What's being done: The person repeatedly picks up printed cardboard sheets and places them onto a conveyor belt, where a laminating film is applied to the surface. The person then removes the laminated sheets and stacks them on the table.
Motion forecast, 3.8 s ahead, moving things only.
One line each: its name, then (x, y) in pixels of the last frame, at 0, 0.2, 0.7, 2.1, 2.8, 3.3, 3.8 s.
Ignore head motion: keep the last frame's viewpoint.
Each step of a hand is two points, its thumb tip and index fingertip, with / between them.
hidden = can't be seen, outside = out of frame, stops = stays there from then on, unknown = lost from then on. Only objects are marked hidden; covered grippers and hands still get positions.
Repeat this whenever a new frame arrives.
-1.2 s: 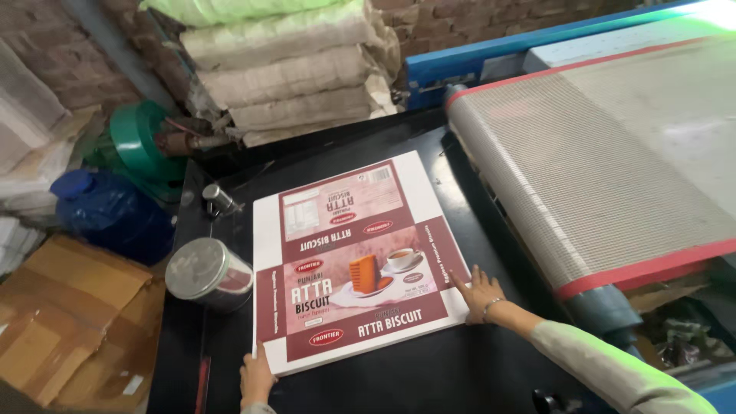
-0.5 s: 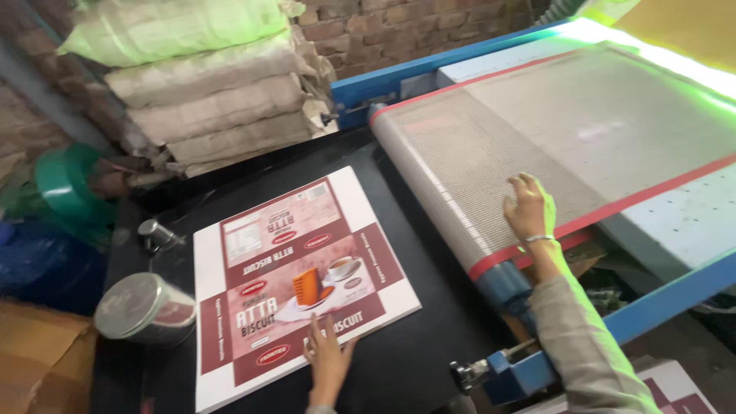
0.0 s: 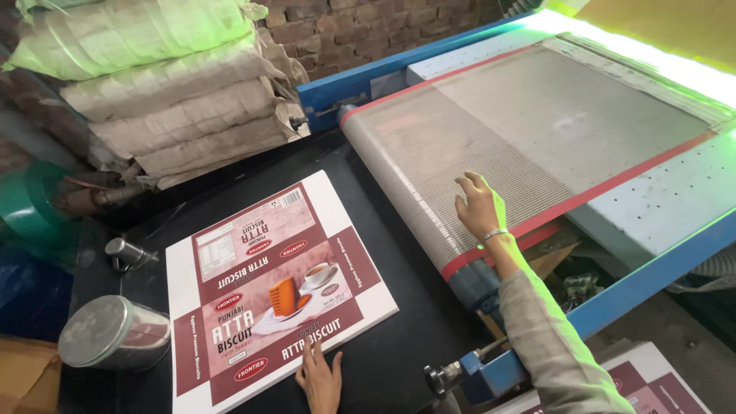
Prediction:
left hand: (339, 355)/(317, 341) (336, 355)/(317, 341) (335, 354)/(317, 341) (333, 341)/(315, 329) (329, 355)/(313, 344) (327, 358)/(313, 349) (329, 363)/(313, 352)
right hand: (458, 198)/(457, 180) (456, 198)/(455, 181) (454, 200)/(451, 190) (449, 204)/(445, 200) (442, 216)/(437, 211) (447, 216)/(448, 201) (439, 225)/(449, 199)

